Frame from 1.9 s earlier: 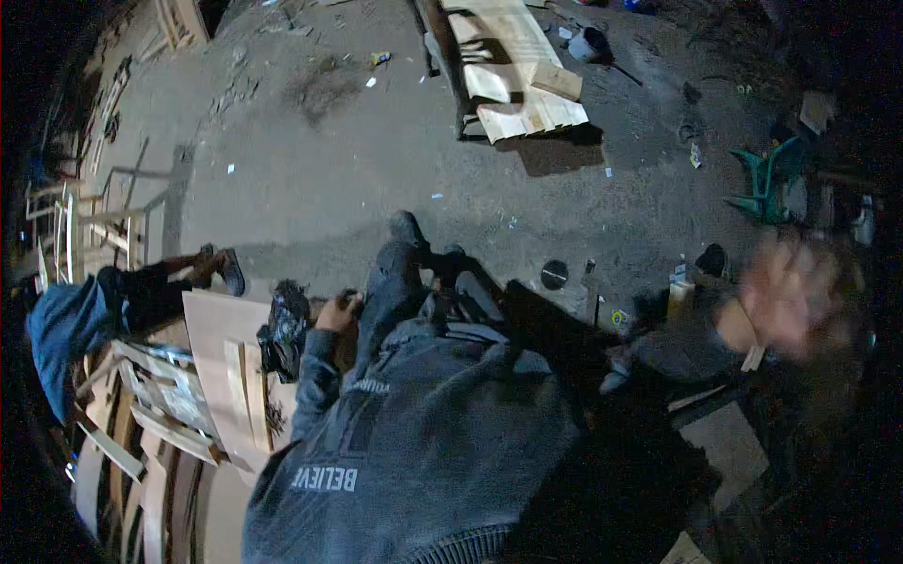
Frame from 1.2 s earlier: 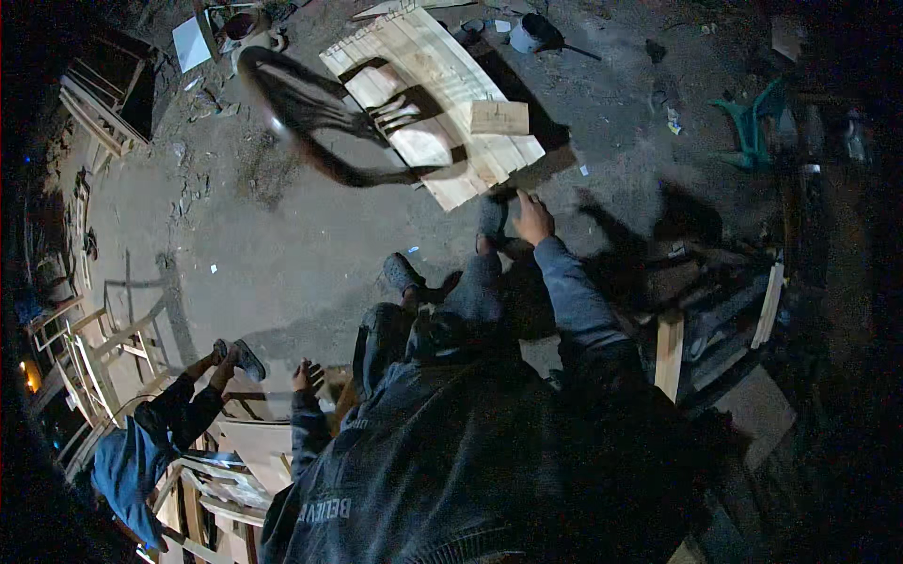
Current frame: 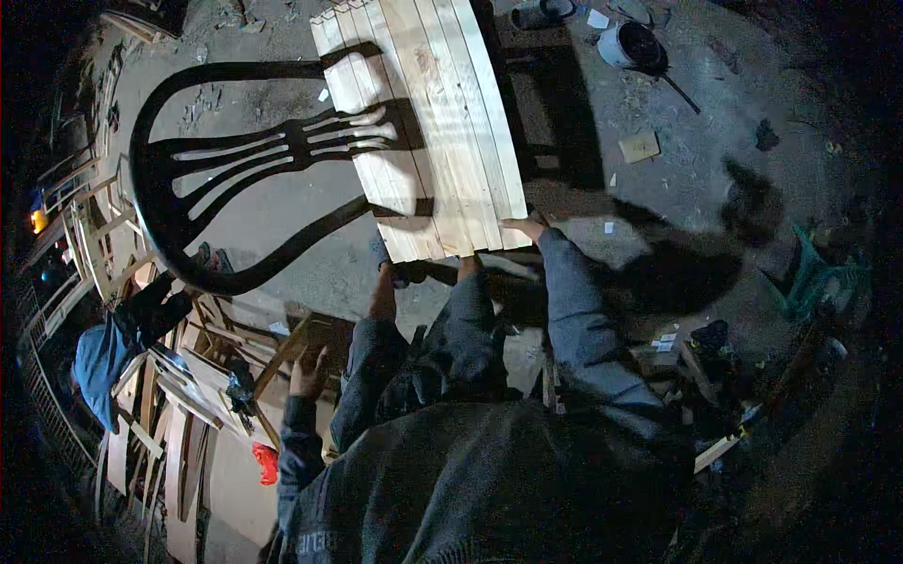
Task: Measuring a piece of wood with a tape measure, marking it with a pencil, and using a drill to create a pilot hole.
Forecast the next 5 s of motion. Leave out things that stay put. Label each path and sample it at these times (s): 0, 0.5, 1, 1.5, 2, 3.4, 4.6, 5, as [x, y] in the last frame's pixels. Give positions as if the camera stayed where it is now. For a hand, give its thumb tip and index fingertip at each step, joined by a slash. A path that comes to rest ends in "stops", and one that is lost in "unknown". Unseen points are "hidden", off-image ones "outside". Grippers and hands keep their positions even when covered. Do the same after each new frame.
wooden plank with orange grain: [490, 113] [451, 99] [349, 101] [162, 256] [121, 232] [73, 204] [75, 200] [85, 217]
pale wooden plank with a knot: [504, 110] [468, 93] [351, 85] [143, 259] [100, 232] [57, 206] [61, 213] [67, 228]
left hand: [322, 356]/[324, 341] [478, 120]/[479, 110] [216, 318]/[277, 247] [107, 300]/[125, 277] [85, 261]/[94, 239] [51, 225]/[56, 219] [54, 217]/[58, 213] [64, 226]/[66, 225]
right hand: [497, 220]/[504, 214] [476, 253]/[481, 233] [370, 320]/[390, 271] [223, 369]/[224, 318] [89, 236]/[90, 212] unknown

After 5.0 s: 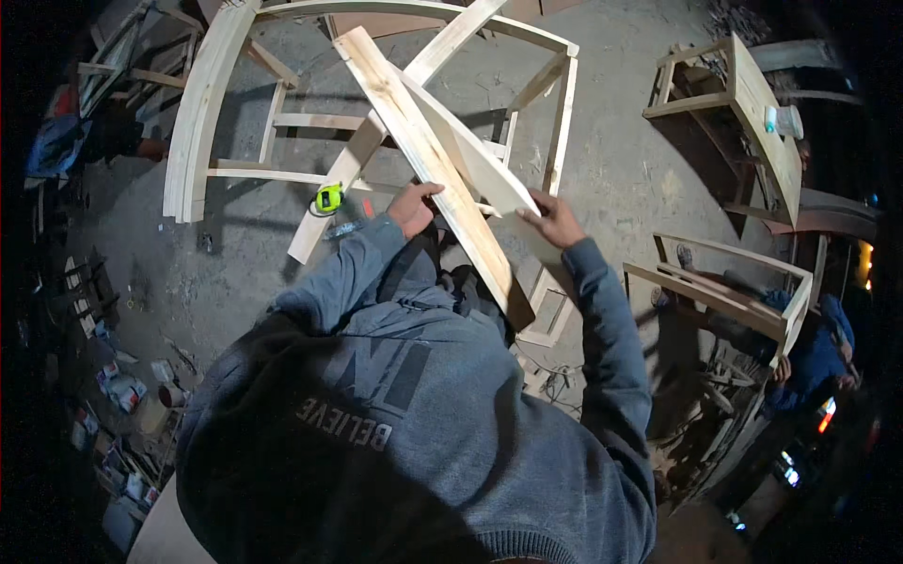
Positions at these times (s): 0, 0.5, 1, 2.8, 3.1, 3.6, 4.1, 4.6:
wooden plank with orange grain: [435, 169] [434, 166] [417, 156] stops
pale wooden plank with a knot: [477, 162] [469, 93] [433, 120] [518, 127] stops
lime green tape measure: [327, 197] [327, 197] [327, 197] [540, 163] [512, 163] stops
black pencil: hidden hidden hidden [610, 195] [588, 194] [608, 190] stops
left hand: [438, 184]/[449, 179] [430, 150]/[436, 143] [429, 167]/[428, 169] [552, 174]/[535, 170] [518, 169]/[503, 168] stops
right hand: [519, 213]/[521, 194] [532, 117]/[537, 116] [512, 130]/[516, 119] [593, 185]/[588, 192] [580, 192]/[579, 200] [609, 182]/[600, 186] [592, 192]/[591, 185] [587, 190]/[585, 187]

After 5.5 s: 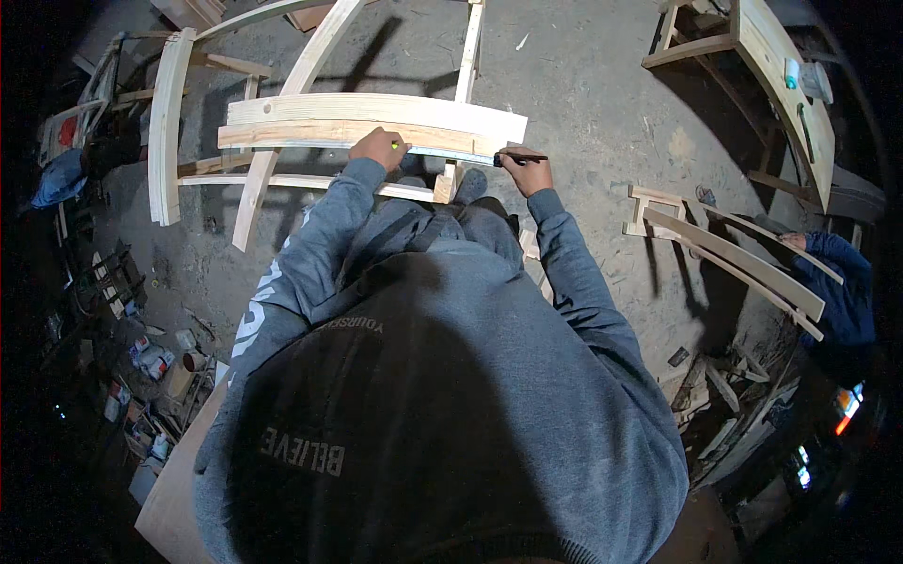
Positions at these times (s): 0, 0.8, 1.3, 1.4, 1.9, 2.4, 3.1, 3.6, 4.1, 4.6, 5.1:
lime green tape measure: [395, 144] [396, 142] [397, 144] [397, 144] [413, 122] [419, 99] stops
black pencil: [523, 157] [493, 151] [491, 152] [491, 153] [558, 159] [551, 135] [549, 124] [550, 121] [548, 121] [547, 119] [530, 122]
left hand: [410, 147]/[399, 148] [410, 147]/[400, 146] [411, 147]/[399, 147] [412, 147]/[401, 148] [430, 122]/[418, 125] [432, 101]/[423, 97] [430, 103]/[420, 100] stops
right hand: [500, 157]/[502, 153] [472, 155]/[473, 150] [472, 156]/[473, 150] [472, 156]/[473, 149] [535, 143]/[538, 139] [528, 126]/[530, 121] [525, 121]/[527, 117] [525, 121]/[525, 117] [523, 120]/[524, 117] [523, 119]/[524, 116] [510, 118]/[511, 112]

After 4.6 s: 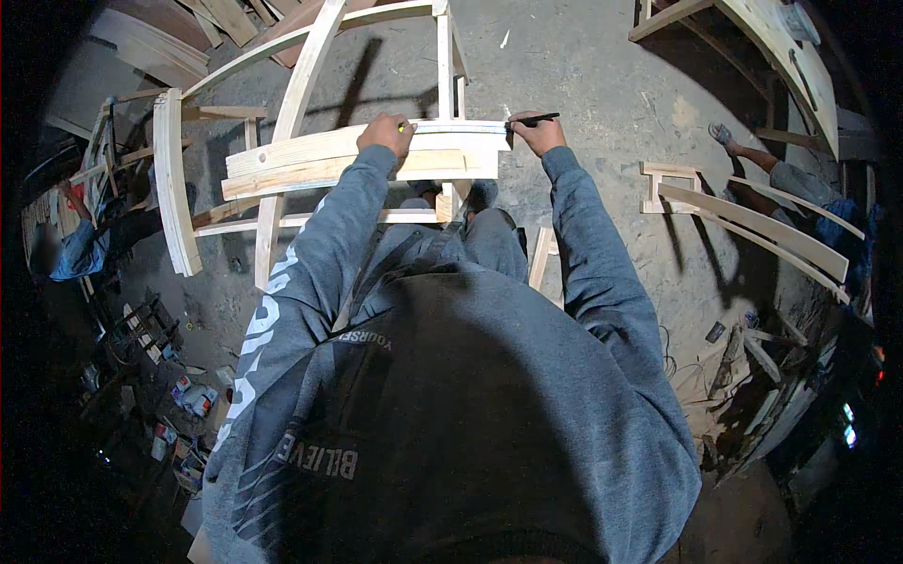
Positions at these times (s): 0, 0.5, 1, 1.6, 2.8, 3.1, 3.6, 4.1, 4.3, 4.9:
lime green tape measure: [402, 127] [403, 127] [405, 127] [403, 127] [403, 144] [389, 176] [391, 172] [285, 213] [271, 217] [271, 231]
black pencil: [535, 118] [517, 126] [507, 123] [503, 120] [551, 135] [546, 180] [542, 182] [550, 199] [546, 222] [391, 257]
left hand: [415, 128]/[405, 127] [413, 128]/[404, 127] [416, 128]/[406, 126] [414, 127]/[406, 128] [417, 144]/[407, 148] [403, 173]/[393, 176] [410, 175]/[398, 172] [294, 210]/[276, 208] [281, 214]/[265, 213] [356, 313]/[342, 295]
right hand: [511, 124]/[512, 120] [496, 126]/[497, 119] [480, 125]/[480, 120] [480, 125]/[482, 120] [521, 128]/[520, 123] [520, 174]/[521, 170] [519, 174]/[516, 170] [525, 187]/[521, 186] [526, 211]/[526, 209] [390, 265]/[390, 254]

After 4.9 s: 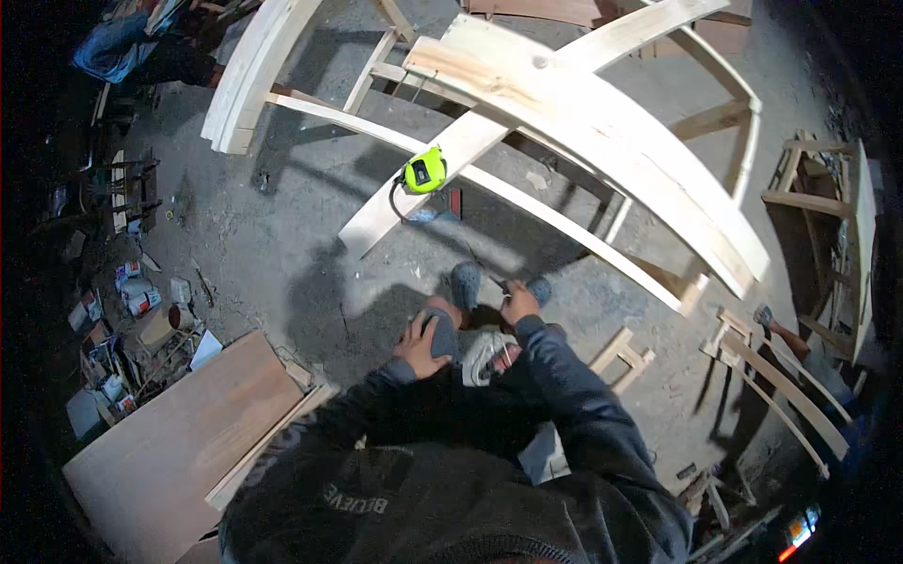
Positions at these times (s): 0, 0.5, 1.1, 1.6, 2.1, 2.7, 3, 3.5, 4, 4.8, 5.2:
wooden plank with orange grain: [593, 148] [593, 148] [593, 148] [593, 148] [593, 148] [593, 148] [593, 148] [603, 194] [609, 199] stops
pale wooden plank with a knot: [621, 113] [621, 113] [621, 113] [621, 113] [615, 165] [605, 164] [611, 161] [604, 158] [618, 168] [613, 159] [628, 160]
black pencil: [505, 290] hidden hidden [658, 418] [728, 293] [726, 294] [722, 288] [724, 289] [731, 304] [731, 289] [731, 286]
metal try square with red handle: [436, 214] [426, 215] [466, 244] [675, 401] [751, 266] [759, 262] [755, 259] [755, 261] [766, 263] [764, 254] [763, 252]
left hand: [448, 346]/[437, 311] [439, 299]/[412, 274] [432, 307]/[416, 284] [609, 259]/[604, 250] [707, 196]/[682, 177] [701, 190]/[668, 170] [693, 206]/[690, 164] [638, 227]/[690, 200] [675, 242]/[705, 240] [654, 233]/[699, 183] [717, 224]/[710, 186]
right hand: [501, 300]/[504, 286] [439, 223]/[439, 218] [484, 266]/[486, 262] [650, 403]/[644, 400] [720, 289]/[717, 281] [725, 288]/[723, 280] [723, 282]/[721, 275] [723, 282]/[721, 275] [728, 290]/[725, 284] [731, 279]/[730, 272] [731, 279]/[729, 273]

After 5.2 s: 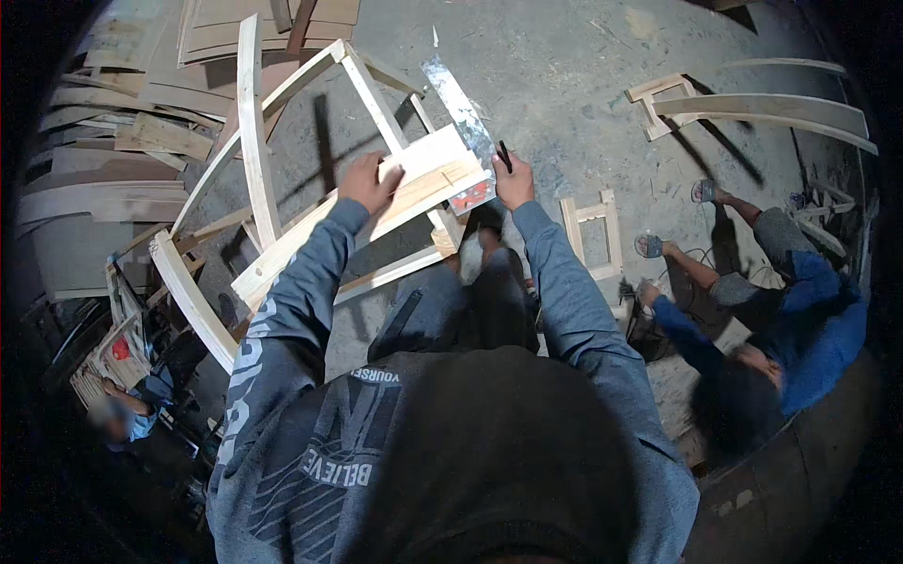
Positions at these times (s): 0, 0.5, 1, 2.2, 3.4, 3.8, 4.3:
black pencil: [505, 157] [508, 160] [527, 157] [501, 158] [495, 163] stops
metal try square with red handle: [467, 124] [468, 123] [489, 113] [466, 122] stops
left hand: [405, 179]/[383, 157] [401, 158]/[383, 166] [410, 157]/[393, 163] [402, 225]/[372, 173] [405, 185]/[375, 164] stops

